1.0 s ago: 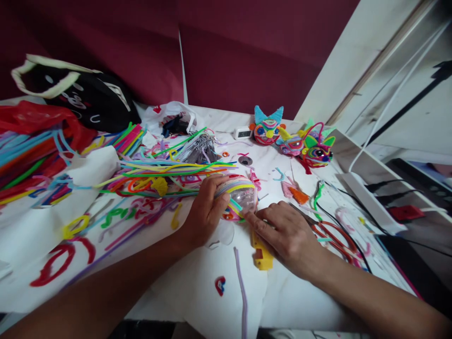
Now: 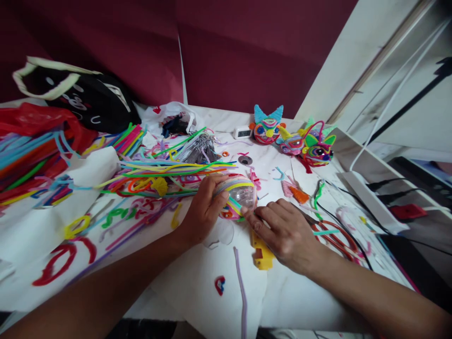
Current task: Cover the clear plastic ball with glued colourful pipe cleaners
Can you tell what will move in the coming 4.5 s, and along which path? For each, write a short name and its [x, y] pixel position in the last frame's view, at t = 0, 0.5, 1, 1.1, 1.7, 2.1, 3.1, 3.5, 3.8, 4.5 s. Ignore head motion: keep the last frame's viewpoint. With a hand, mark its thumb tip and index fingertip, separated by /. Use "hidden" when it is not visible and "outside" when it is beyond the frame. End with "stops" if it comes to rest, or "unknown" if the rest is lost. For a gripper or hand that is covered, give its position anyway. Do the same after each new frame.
turquoise pipe cleaner: [237, 205] [235, 203] [232, 200] [232, 200] [233, 196] [232, 194] [237, 198] [236, 199] [236, 199] [241, 200]
left hand: [227, 192]/[231, 180] [225, 186]/[227, 176] [226, 182]/[227, 175] [227, 182]/[227, 175] [224, 178]/[227, 175] [224, 178]/[227, 175] [232, 190]/[230, 179] [232, 191]/[229, 178] [231, 192]/[230, 183] [232, 194]/[228, 181]
right hand: [254, 229]/[244, 213] [249, 221]/[241, 207] [247, 213]/[238, 203] [246, 212]/[237, 202] [248, 212]/[239, 201] [248, 213]/[238, 201] [253, 210]/[244, 204] [252, 210]/[243, 204] [251, 212]/[242, 204] [257, 204]/[252, 206]

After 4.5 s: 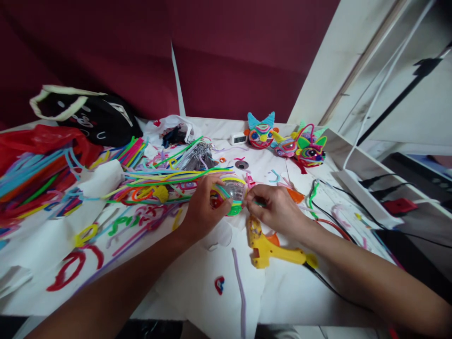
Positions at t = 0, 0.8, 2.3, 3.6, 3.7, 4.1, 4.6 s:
right hand: [251, 205]/[247, 208] [248, 201]/[246, 204] [248, 200]/[241, 198] [244, 192]/[242, 195] [243, 191]/[242, 195] [237, 188]/[238, 192] [239, 188]/[236, 190]

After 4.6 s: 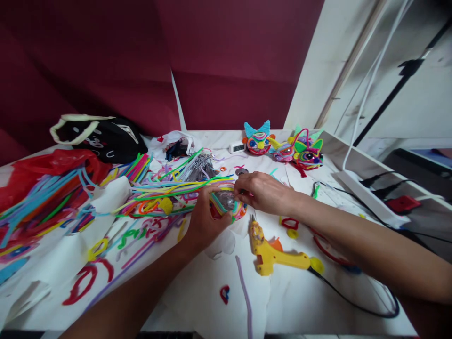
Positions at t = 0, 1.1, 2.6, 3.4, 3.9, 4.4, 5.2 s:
turquoise pipe cleaner: [234, 207] [235, 205] [233, 202] [235, 201] [233, 199] [233, 198] [239, 177]
left hand: [226, 211]/[219, 190] [226, 210]/[218, 191] [223, 207]/[216, 190] [223, 199]/[228, 187] [222, 196]/[234, 189] [218, 197]/[234, 195] [218, 196]/[232, 196]
right hand: [239, 195]/[236, 198] [243, 196]/[239, 198] [238, 196]/[238, 196] [240, 195]/[240, 194] [236, 194]/[239, 191] [233, 193]/[235, 189] [273, 237]/[263, 233]

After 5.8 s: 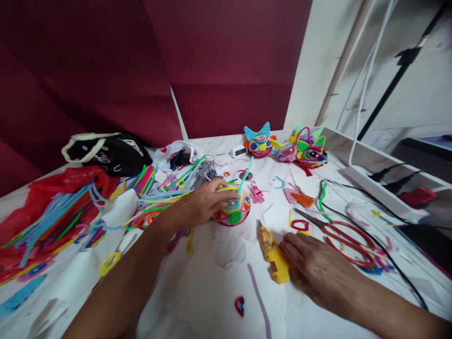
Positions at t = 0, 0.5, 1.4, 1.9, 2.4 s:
yellow hot glue gun: [275, 256] [282, 256] [261, 244] [266, 245] hidden
right hand: [296, 264]/[281, 253] [300, 267]/[276, 244] [266, 248]/[257, 236] [273, 249]/[261, 238] unknown

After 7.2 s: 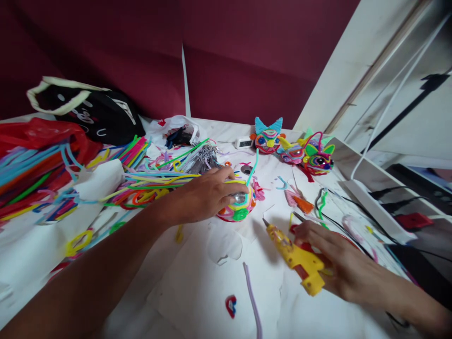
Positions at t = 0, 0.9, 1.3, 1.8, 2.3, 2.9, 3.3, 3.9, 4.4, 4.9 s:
right hand: [305, 268]/[292, 247] [261, 234]/[246, 210] [260, 232]/[245, 211] [259, 229]/[244, 208] [256, 231]/[240, 212] [256, 229]/[238, 210] [259, 230]/[245, 209] [265, 219]/[250, 203] [274, 195]/[273, 199] [310, 273]/[292, 251]

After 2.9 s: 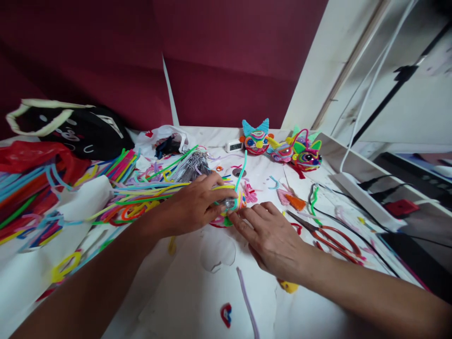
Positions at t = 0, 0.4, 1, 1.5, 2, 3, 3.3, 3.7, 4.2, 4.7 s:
red-handled scissors: [323, 234] [323, 234] [323, 234] [323, 234] [323, 234] [327, 230] [329, 228] [282, 211] [268, 206] [264, 204]
right hand: [248, 233]/[228, 216] [251, 234]/[235, 214] [255, 223]/[239, 207] [263, 197]/[262, 201] [305, 272]/[286, 252] unknown

